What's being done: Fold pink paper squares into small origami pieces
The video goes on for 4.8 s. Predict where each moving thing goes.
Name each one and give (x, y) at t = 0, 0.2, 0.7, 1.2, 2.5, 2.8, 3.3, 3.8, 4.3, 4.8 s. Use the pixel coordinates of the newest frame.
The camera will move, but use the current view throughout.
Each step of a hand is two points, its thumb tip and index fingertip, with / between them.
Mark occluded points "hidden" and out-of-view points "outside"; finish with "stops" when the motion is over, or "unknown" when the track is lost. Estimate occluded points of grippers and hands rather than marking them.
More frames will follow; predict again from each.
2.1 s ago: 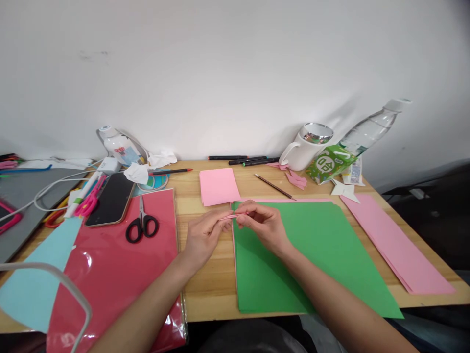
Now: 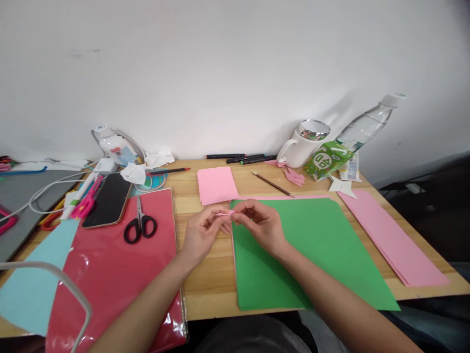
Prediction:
small folded pink origami piece: (227, 213) (227, 215) (229, 216) (230, 221) (234, 218) (237, 217) (236, 213) (236, 207) (244, 194) (283, 179)
left hand: (233, 215)/(231, 214) (231, 217)/(230, 215) (231, 217)/(229, 217) (236, 222)/(240, 231) (238, 218)/(240, 225) (239, 218)/(238, 229) (238, 216)/(236, 228) (233, 213)/(235, 225) (228, 214)/(226, 218) (203, 208)/(213, 198)
right hand: (233, 216)/(234, 215) (233, 215)/(235, 217) (235, 216)/(237, 219) (234, 223)/(237, 227) (240, 214)/(240, 205) (242, 206)/(241, 201) (236, 214)/(238, 202) (234, 213)/(235, 207) (239, 205)/(241, 197) (281, 179)/(282, 182)

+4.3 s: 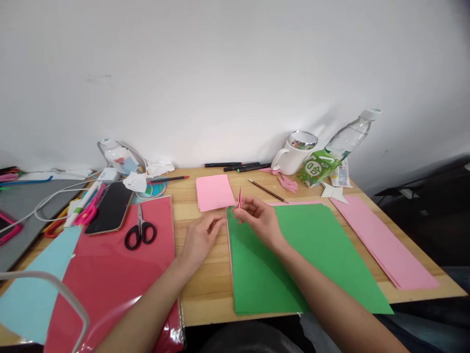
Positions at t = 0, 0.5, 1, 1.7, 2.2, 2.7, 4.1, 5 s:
small folded pink origami piece: (239, 201) (278, 186) (273, 183) stops
pink paper square: (214, 191) (214, 191) (214, 192) (215, 205) (219, 214) (227, 214) stops
left hand: (225, 220)/(224, 224) (201, 215)/(211, 205) (199, 212)/(207, 205) (201, 199)/(206, 194) (223, 215)/(226, 211) (224, 218)/(219, 208) (218, 213)/(218, 210) (220, 213)/(218, 211)
right hand: (234, 211)/(237, 203) (276, 186)/(277, 189) (264, 191)/(267, 181) (237, 216)/(233, 210) (235, 219)/(236, 220) (238, 210)/(244, 198) (236, 210)/(238, 214) (236, 209)/(244, 218)

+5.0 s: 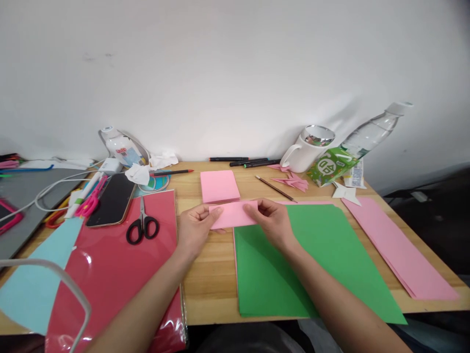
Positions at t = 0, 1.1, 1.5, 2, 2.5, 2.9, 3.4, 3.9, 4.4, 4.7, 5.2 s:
pink paper square: (234, 214) (234, 215) (234, 214) (234, 215) (235, 214) (243, 223) (254, 233) (257, 235) (251, 238) (251, 237) (255, 235)
left hand: (227, 211)/(224, 208) (228, 212)/(225, 211) (227, 210)/(224, 210) (227, 210)/(224, 212) (228, 210)/(224, 212) (231, 221)/(229, 226) (243, 231)/(249, 222) (248, 235)/(250, 244) (252, 243)/(249, 246) (254, 243)/(250, 244) (255, 245)/(248, 246)
right hand: (244, 206)/(252, 217) (245, 207)/(250, 215) (245, 206)/(251, 215) (245, 209)/(251, 216) (245, 207)/(252, 216) (248, 216)/(256, 220) (264, 226)/(269, 231) (266, 225)/(259, 216) (253, 245)/(258, 247) (258, 241)/(258, 248) (280, 241)/(277, 244)

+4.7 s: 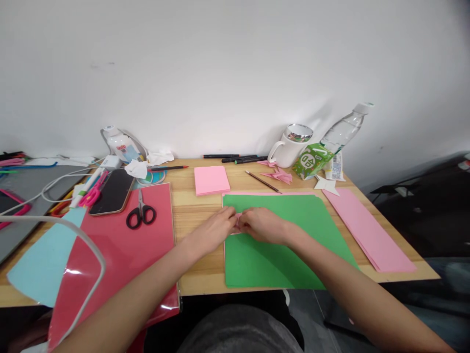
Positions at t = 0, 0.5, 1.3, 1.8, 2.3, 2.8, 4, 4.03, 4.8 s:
pink paper square: (238, 224) (242, 221) (240, 223) (235, 225) (242, 223) (242, 222) (242, 227) (243, 227) (232, 211)
left hand: (240, 227)/(237, 230) (241, 230)/(235, 231) (228, 242)/(236, 222) (232, 250)/(235, 224) (236, 240)/(233, 228) (236, 236)/(233, 230) (224, 229)/(246, 214) (224, 228)/(246, 215) (216, 213)/(229, 216)
right hand: (244, 226)/(244, 233) (264, 226)/(262, 230) (264, 227)/(264, 229) (244, 230)/(246, 234) (273, 227)/(276, 236) (257, 208)/(260, 213) (235, 204)/(234, 206) (233, 205)/(232, 206) (233, 205)/(231, 183)

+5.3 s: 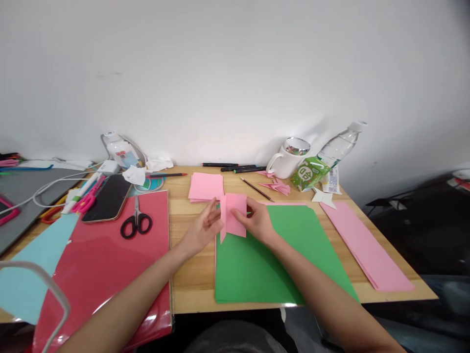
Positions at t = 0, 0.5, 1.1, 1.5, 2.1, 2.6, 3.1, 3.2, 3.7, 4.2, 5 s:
pink paper square: (231, 216) (224, 219) (230, 224) (223, 229) (222, 225) (222, 229) stops
left hand: (225, 220)/(223, 199) (223, 219)/(226, 219) (227, 239)/(229, 224) (225, 220)/(223, 220) (225, 219)/(223, 216) (223, 217)/(223, 213) (222, 217)/(223, 213) (221, 215)/(221, 212) (221, 213)/(220, 212) (221, 216)/(222, 216) (219, 214)/(220, 218)
right hand: (231, 211)/(232, 208) (232, 216)/(234, 222) (234, 214)/(234, 210) (225, 220)/(227, 205) (222, 227)/(226, 216) (223, 226)/(226, 219) (222, 230)/(227, 221) (223, 229)/(227, 220) (223, 227)/(225, 223) (224, 222)/(227, 224) (223, 223)/(229, 224)

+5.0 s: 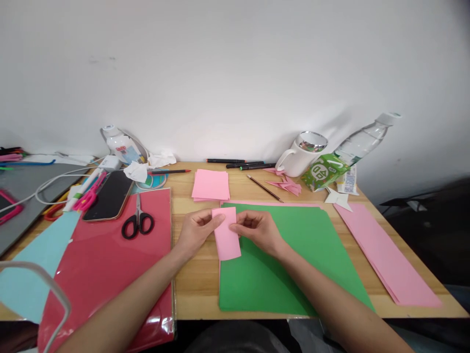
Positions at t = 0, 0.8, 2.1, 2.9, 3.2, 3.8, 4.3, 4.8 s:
pink paper square: (226, 233) (224, 231) (243, 236) stops
left hand: (225, 216)/(225, 221) (228, 223)/(227, 225) (233, 240)/(242, 239) (229, 244)/(237, 241) (227, 245)/(237, 240) (227, 247)/(233, 242) (225, 249)/(232, 241) (219, 245)/(237, 237)
right hand: (229, 228)/(234, 227) (235, 215)/(233, 225) (244, 233)/(249, 220) (250, 231)/(247, 232) (247, 230)/(243, 235) (238, 228)/(237, 235) (234, 222)/(232, 229) (233, 210)/(233, 217)

